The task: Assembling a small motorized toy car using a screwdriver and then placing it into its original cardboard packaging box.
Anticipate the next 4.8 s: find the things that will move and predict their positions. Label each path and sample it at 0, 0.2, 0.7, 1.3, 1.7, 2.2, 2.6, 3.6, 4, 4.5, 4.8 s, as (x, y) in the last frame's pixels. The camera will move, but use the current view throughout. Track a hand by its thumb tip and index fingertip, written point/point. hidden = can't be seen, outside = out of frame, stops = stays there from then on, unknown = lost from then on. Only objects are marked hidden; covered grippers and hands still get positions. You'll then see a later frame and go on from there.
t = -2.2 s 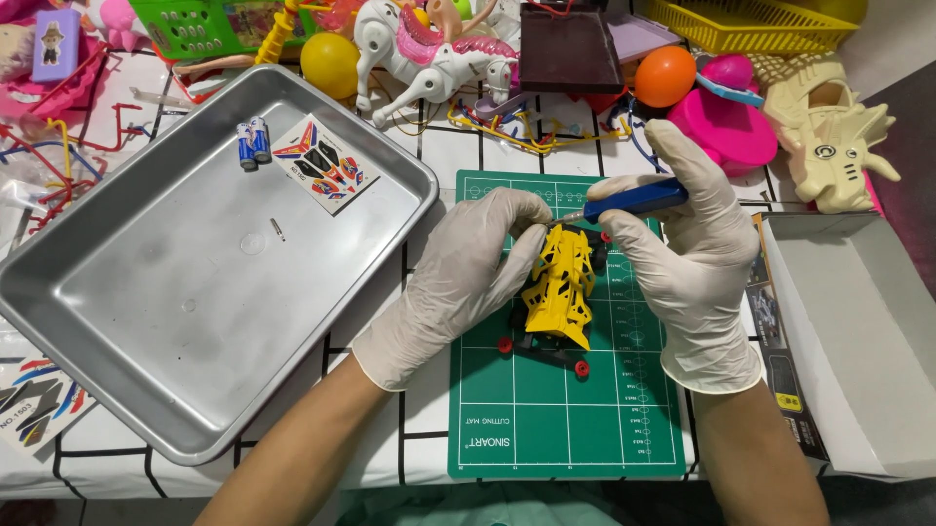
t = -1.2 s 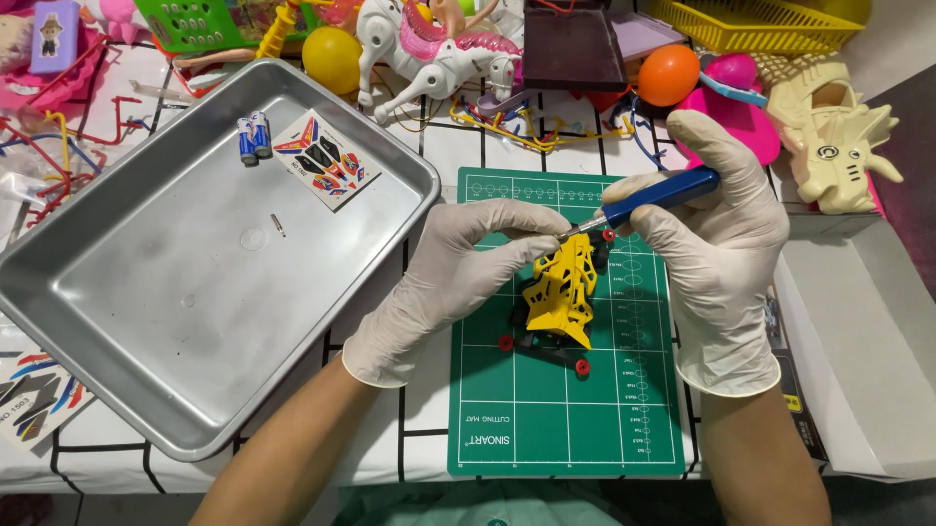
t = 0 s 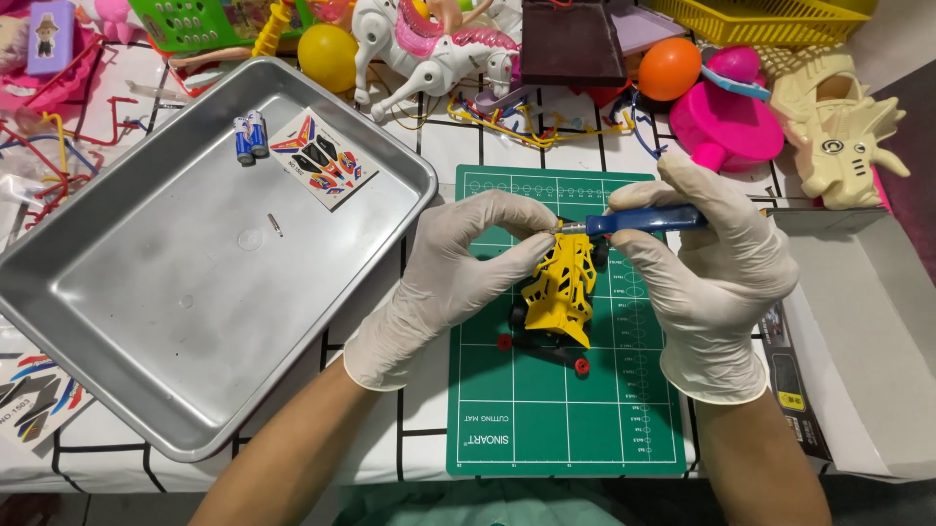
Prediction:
yellow toy car: (559, 286) (559, 286) (559, 286) (542, 272) (539, 271) (535, 273) (533, 274) (549, 278) (553, 277) (556, 268) (554, 268)
blue-handled screwdriver: (632, 222) (632, 221) (602, 270) (516, 330) (511, 331) (504, 340) (490, 341) hidden hidden (519, 338) (514, 340)
left hand: (550, 237)/(549, 226) (558, 245)/(552, 224) (495, 315)/(499, 298) (501, 342)/(494, 323) (499, 344)/(498, 329) (504, 331)/(505, 325) (501, 319)/(502, 322) (509, 325)/(505, 328) (512, 318)/(499, 321) (497, 334)/(509, 316) (495, 343)/(507, 323)
right hand: (610, 232)/(677, 160) (610, 235)/(674, 162) (602, 283)/(612, 215) (516, 344)/(503, 306) (511, 345)/(501, 308) (505, 354)/(489, 316) (509, 335)/(487, 325) (526, 358)/(480, 352) (514, 365)/(475, 356) (543, 342)/(494, 349) (522, 353)/(497, 341)

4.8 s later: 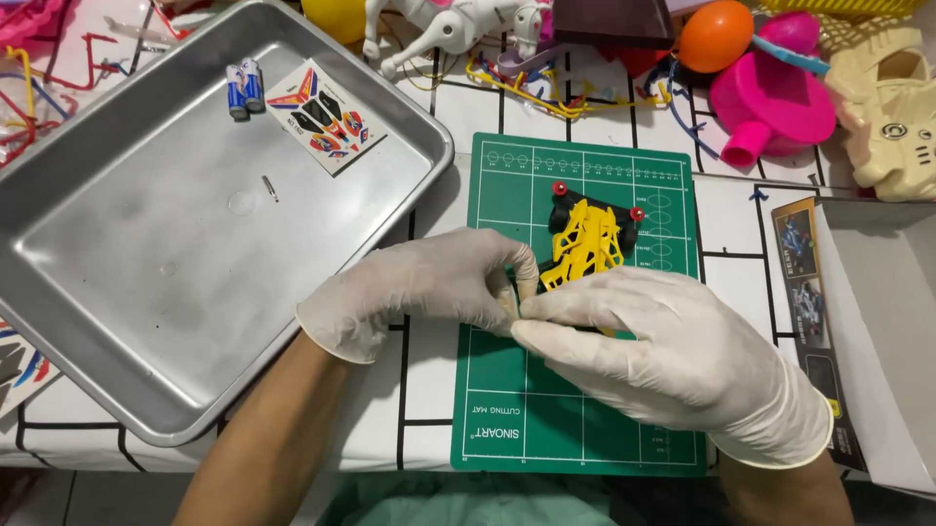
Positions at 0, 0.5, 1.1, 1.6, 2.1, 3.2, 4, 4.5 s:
blue-handled screwdriver: (542, 333) (533, 336) (537, 343) hidden hidden hidden hidden (637, 258)
right hand: (548, 349)/(524, 334) (562, 364)/(535, 351) (534, 382)/(553, 337) (528, 349)/(565, 369) (570, 338)/(510, 330) (533, 359)/(498, 352) (557, 338)/(507, 322) (611, 278)/(619, 220)

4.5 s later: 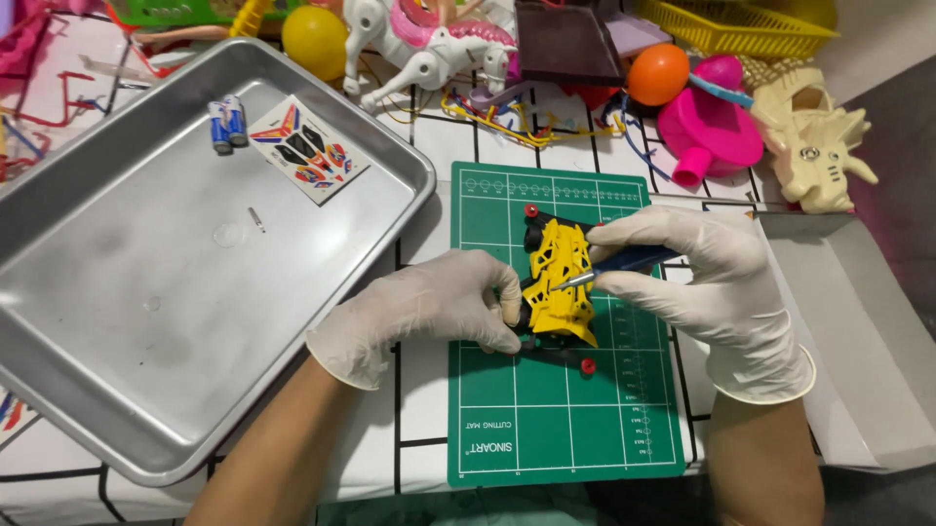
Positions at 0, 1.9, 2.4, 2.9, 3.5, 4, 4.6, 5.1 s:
yellow toy car: (560, 282) (555, 284) (555, 284) (555, 284) (555, 284) (553, 284) (546, 280) (533, 273)
blue-handled screwdriver: (617, 264) (706, 235) (639, 256) (654, 352) (657, 384) (689, 285) (687, 298) (687, 298)
left hand: (513, 351)/(507, 329) (297, 225)/(317, 212) (224, 235)/(242, 201) (576, 407)/(603, 356) (589, 399)/(606, 354) (582, 319)/(524, 219) (580, 312)/(530, 233) (563, 298)/(535, 267)
right hand: (596, 284)/(599, 232) (698, 239)/(691, 219) (626, 267)/(619, 237) (636, 371)/(630, 317) (638, 396)/(641, 363) (671, 278)/(683, 278) (797, 383)/(839, 357) (852, 423)/(845, 404)

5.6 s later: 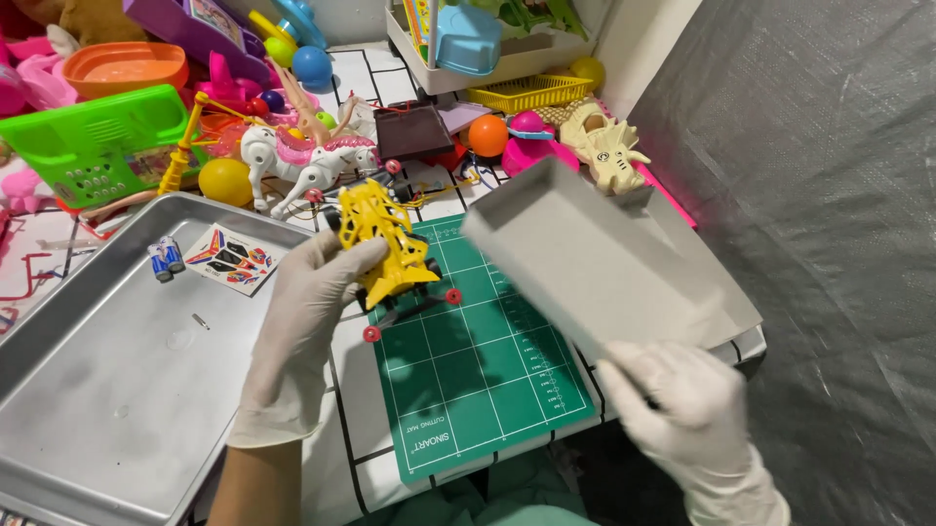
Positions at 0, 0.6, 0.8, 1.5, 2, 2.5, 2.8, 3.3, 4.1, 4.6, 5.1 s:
yellow toy car: (383, 244) (397, 249) (414, 259) (413, 271) (418, 288) (411, 298) (406, 299) (404, 301) (423, 301) stops
plain cardboard box base: (597, 267) (464, 323) (464, 336) (464, 336) (464, 336) (464, 336) (454, 337) (455, 336) (471, 326) (458, 328) (452, 338)
printed cardboard box lid: (702, 270) (702, 270) (702, 270) (702, 270) (702, 270) (702, 270) (702, 270) (702, 270) (648, 268) (672, 272) (601, 240)
left hand: (386, 249)/(383, 239) (399, 247)/(390, 240) (427, 258)/(415, 248) (407, 272)/(407, 261) (367, 318)/(370, 285) (367, 330)/(339, 288) (404, 346)/(354, 290) (405, 350)/(349, 289) (405, 338)/(366, 279) (373, 325)/(347, 270) (411, 314)/(393, 258)
right hand: (603, 360)/(606, 352) (442, 385)/(453, 386) (495, 287)/(488, 265) (435, 279)/(429, 229) (445, 298)/(432, 256) (432, 307)/(427, 275) (427, 311)/(425, 280) (425, 305)/(428, 278) (636, 354)/(641, 314) (717, 342)/(713, 302) (740, 326)/(720, 267)

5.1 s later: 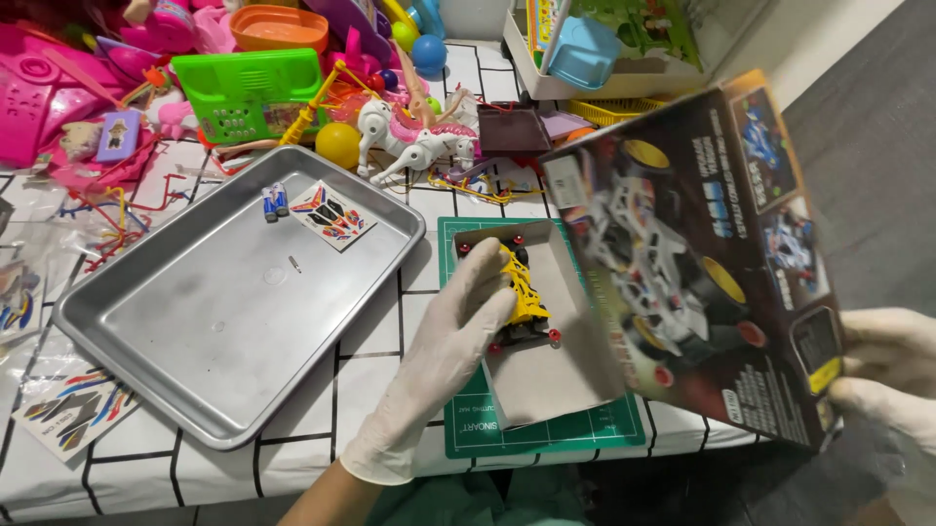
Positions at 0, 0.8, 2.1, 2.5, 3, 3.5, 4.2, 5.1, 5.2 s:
plain cardboard box base: (538, 329) (551, 401) (553, 425) (559, 422) (568, 418) (567, 415) (567, 412) (562, 406) (561, 405)
printed cardboard box lid: (690, 270) (545, 294) (544, 319) (542, 319) (547, 314) (548, 312) (544, 309) (542, 304) (541, 301)
left hand: (509, 296)/(494, 241) (487, 299)/(461, 266) (531, 451)/(517, 363) (524, 437)/(516, 378) (512, 421)/(506, 380) (500, 413)/(506, 384) (489, 411)/(506, 381) (489, 406)/(486, 371) (488, 399)/(485, 373)
right hand: (833, 390)/(821, 324) (633, 308)/(608, 281) (638, 385)/(614, 327) (634, 392)/(611, 332) (618, 434)/(609, 351) (608, 419)/(609, 354) (615, 408)/(617, 361) (607, 408)/(614, 361) (605, 407)/(612, 361)

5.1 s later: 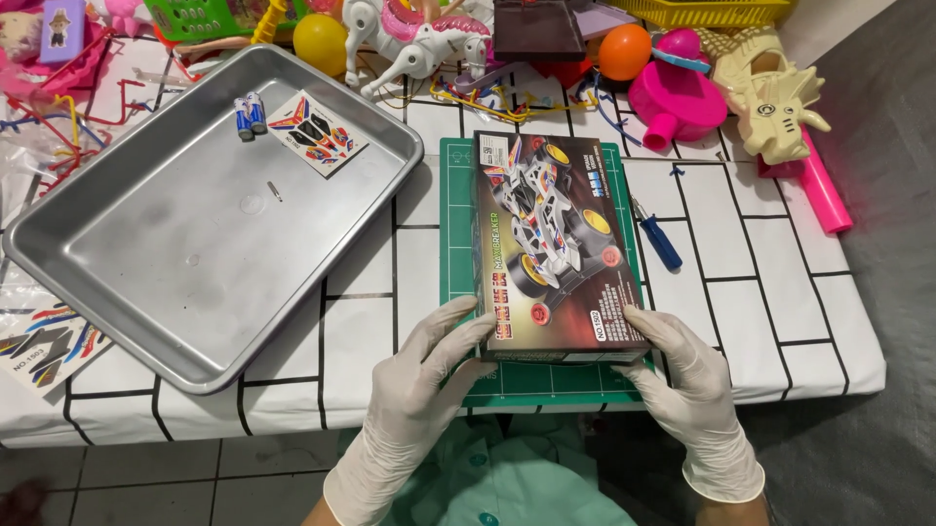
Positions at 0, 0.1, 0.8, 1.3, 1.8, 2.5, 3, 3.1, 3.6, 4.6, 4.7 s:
printed cardboard box lid: (556, 244) (556, 240) (558, 238) (556, 235) (557, 232) (556, 223) (549, 222) (547, 217) (552, 215) (546, 214) (549, 221)
left hand: (489, 356)/(484, 322) (487, 348)/(483, 324) (482, 339)/(496, 319) (468, 345)/(502, 318) (504, 350)/(491, 286) (489, 307)/(446, 239) (515, 293)/(473, 232) (519, 300)/(472, 230) (525, 302)/(474, 224) (510, 327)/(462, 230) (513, 349)/(466, 245)
right hand: (621, 362)/(635, 312) (619, 360)/(633, 312) (620, 366)/(627, 317) (604, 362)/(624, 298) (623, 347)/(627, 302) (675, 307)/(670, 261) (635, 266)/(629, 211) (635, 273)/(627, 213) (627, 280)/(631, 212) (629, 285)/(629, 213) (636, 300)/(637, 227)

